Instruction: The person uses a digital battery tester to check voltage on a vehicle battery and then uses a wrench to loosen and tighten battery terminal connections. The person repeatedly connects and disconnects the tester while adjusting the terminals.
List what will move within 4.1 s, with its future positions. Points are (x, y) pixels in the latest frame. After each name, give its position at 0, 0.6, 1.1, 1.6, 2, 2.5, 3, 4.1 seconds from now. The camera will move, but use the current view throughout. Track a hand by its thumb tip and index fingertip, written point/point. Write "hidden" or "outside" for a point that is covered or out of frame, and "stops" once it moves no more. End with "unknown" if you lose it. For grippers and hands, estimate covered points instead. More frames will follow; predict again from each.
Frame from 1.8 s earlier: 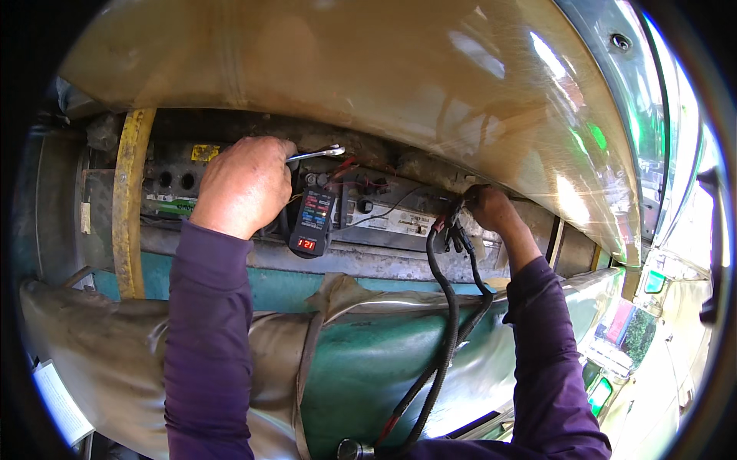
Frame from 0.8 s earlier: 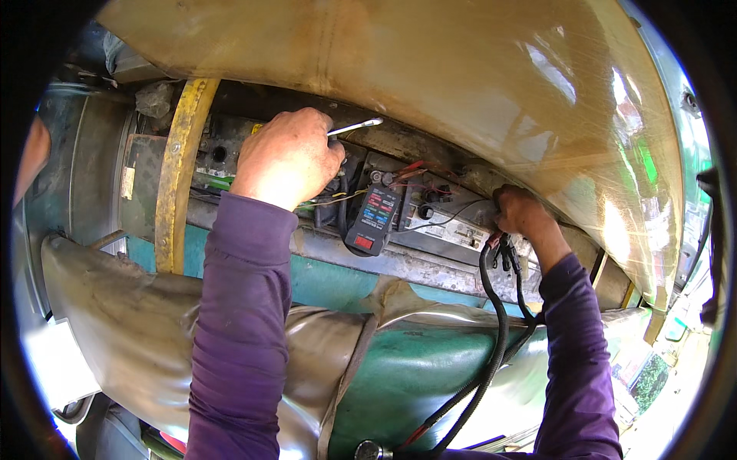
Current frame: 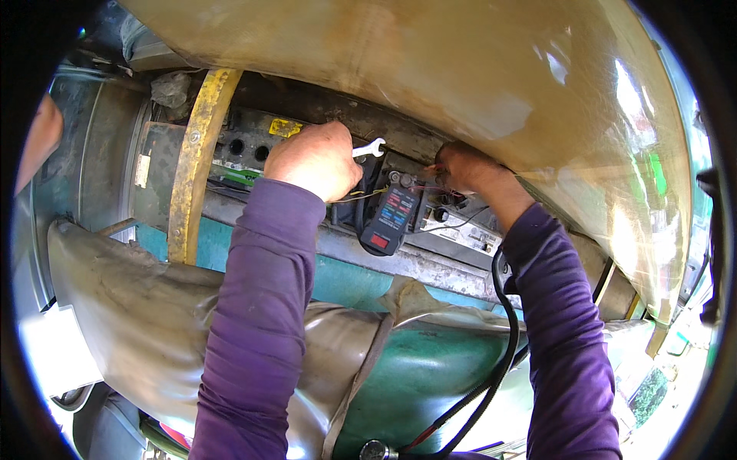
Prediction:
black digital battery tester with clip leads: (389, 220) (386, 222) (369, 195) (177, 157) (190, 112) (222, 199) (234, 202) (240, 192)
silver combination wrench: (351, 154) (332, 133) (350, 132) (133, 120) (143, 98) (190, 147) (208, 151) (214, 144)
left hand: (346, 169)/(331, 160) (329, 152)/(310, 145) (373, 177)/(333, 168) (159, 147)/(150, 144) (170, 113)/(160, 129) (204, 196)/(180, 191) (226, 199)/(196, 193) (236, 188)/(203, 184)
right hand: (446, 177)/(448, 169) (414, 220)/(391, 198) (406, 207)/(396, 149) (286, 146)/(296, 150) (274, 106)/(270, 117) (216, 164)/(217, 172) (220, 170)/(217, 174) (215, 165)/(214, 171)

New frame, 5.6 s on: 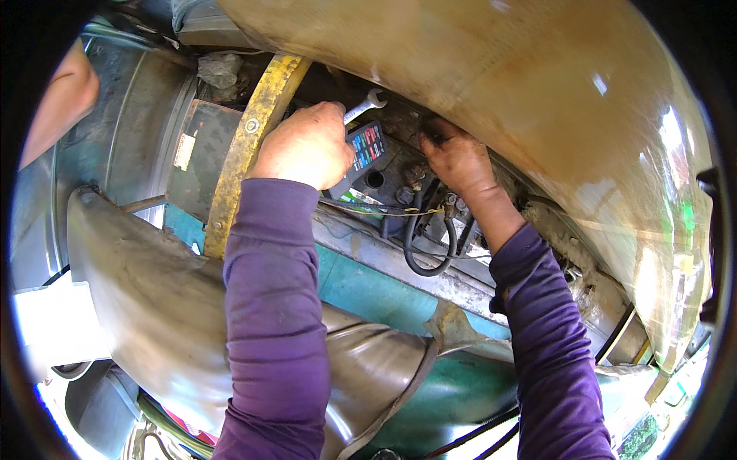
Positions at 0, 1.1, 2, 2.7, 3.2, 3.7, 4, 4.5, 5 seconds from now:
black digital battery tester with clip leads: (359, 155) (365, 148) (368, 150) (369, 151) (377, 160) (379, 163) stops
left hand: (343, 148)/(329, 126) (349, 140)/(335, 119) (349, 143)/(336, 123) (354, 146)/(340, 128) (360, 154)/(347, 137) (360, 159)/(349, 145) stops
right hand: (423, 145)/(428, 134) (455, 161)/(448, 154) (442, 181)/(441, 168) (429, 191)/(431, 175) (421, 192)/(427, 185) (421, 190)/(424, 183) (422, 184)/(423, 183) (422, 183)/(423, 180) (418, 188)/(423, 180)

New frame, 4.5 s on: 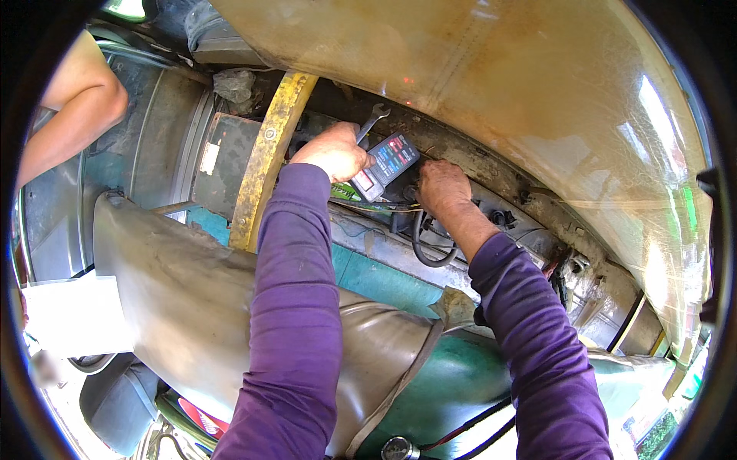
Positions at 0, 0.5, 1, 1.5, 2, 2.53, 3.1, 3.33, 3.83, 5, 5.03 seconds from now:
black digital battery tester with clip leads: (383, 167) (383, 167) (384, 167) (384, 167) (385, 167) (384, 168) (398, 167) (398, 168) (398, 167) (396, 169) (390, 172)
left hand: (368, 162)/(359, 152) (371, 162)/(358, 153) (370, 162)/(358, 154) (370, 165)/(356, 153) (370, 165)/(356, 153) (370, 165)/(356, 155) (386, 169)/(385, 160) (383, 171)/(384, 161) (382, 171)/(383, 162) (378, 171)/(374, 166) (377, 170)/(371, 167)

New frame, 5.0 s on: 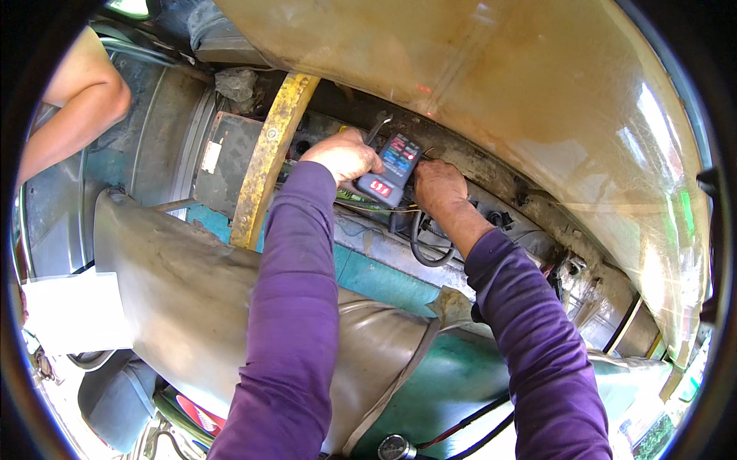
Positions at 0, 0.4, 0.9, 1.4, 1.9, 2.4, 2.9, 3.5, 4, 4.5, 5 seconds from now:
black digital battery tester with clip leads: (389, 169) (321, 155) (336, 121) (336, 117) (342, 149) outside (267, 448) (329, 376) (322, 382) hidden hidden
silver combination wrench: (372, 136) (304, 108) (278, 69) (284, 67) (320, 71) outside (242, 440) (308, 360) (302, 363) hidden hidden
left hand: (376, 167)/(371, 164) (296, 139)/(298, 139) (272, 86)/(270, 105) (300, 89)/(296, 107) (351, 100)/(347, 107) outside/(244, 442) (251, 432)/(253, 422) (313, 362)/(311, 359) (295, 364)/(288, 359) (210, 374)/(193, 373) (264, 154)/(262, 145)
right hand: (420, 184)/(421, 176) (413, 143)/(422, 137) (303, 167)/(305, 174) (275, 136)/(264, 140) (421, 167)/(418, 190) outside (398, 459)/(403, 437) (472, 429)/(476, 421) outside/(466, 458) (607, 328)/(615, 316) (594, 342)/(596, 333)

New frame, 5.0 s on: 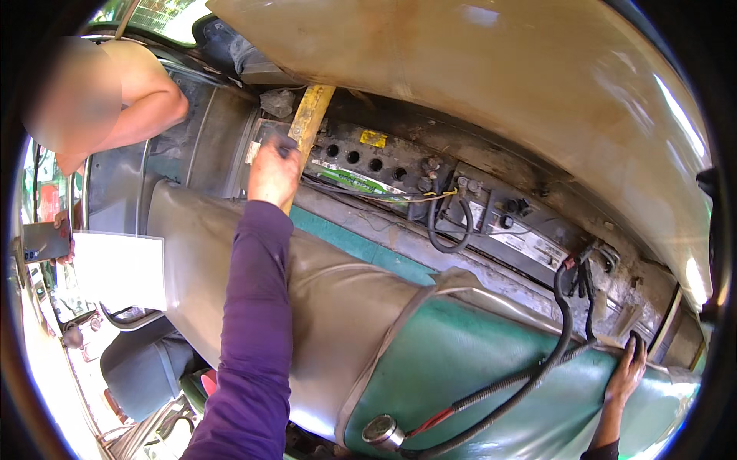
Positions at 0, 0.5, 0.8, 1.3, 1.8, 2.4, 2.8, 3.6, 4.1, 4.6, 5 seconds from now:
left hand: (293, 152)/(293, 146) (309, 178)/(305, 179) (326, 202)/(322, 196) (322, 203)/(315, 194) (316, 201)/(315, 192) (322, 201)/(316, 193) (322, 201)/(319, 191) (323, 201)/(314, 190) (322, 200)/(318, 190) (326, 190)/(319, 183) (314, 177)/(303, 173)
right hand: (630, 345)/(634, 336) (630, 349)/(629, 343) (629, 350)/(626, 343) (628, 351)/(626, 347) (626, 350)/(624, 345) (627, 354)/(625, 349) (630, 353)/(627, 348) (630, 351)/(627, 346) (629, 352)/(628, 346) (632, 338)/(630, 332) (634, 334)/(634, 329)

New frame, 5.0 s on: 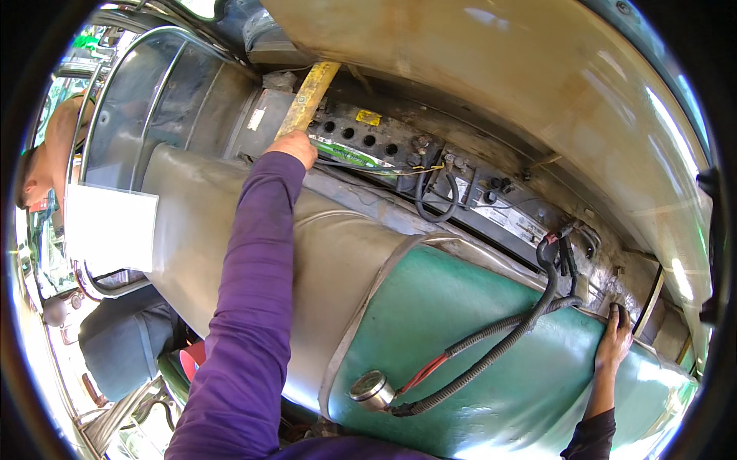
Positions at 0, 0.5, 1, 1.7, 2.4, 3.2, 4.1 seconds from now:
left hand: (312, 146)/(301, 143) (305, 112)/(300, 108) (300, 107)/(297, 100) (269, 104)/(252, 88) (316, 163)/(301, 141) (316, 160)/(300, 135) (311, 156)/(301, 136)
right hand: (618, 308)/(618, 307) (617, 312)/(618, 312) (616, 315)/(614, 315) stops

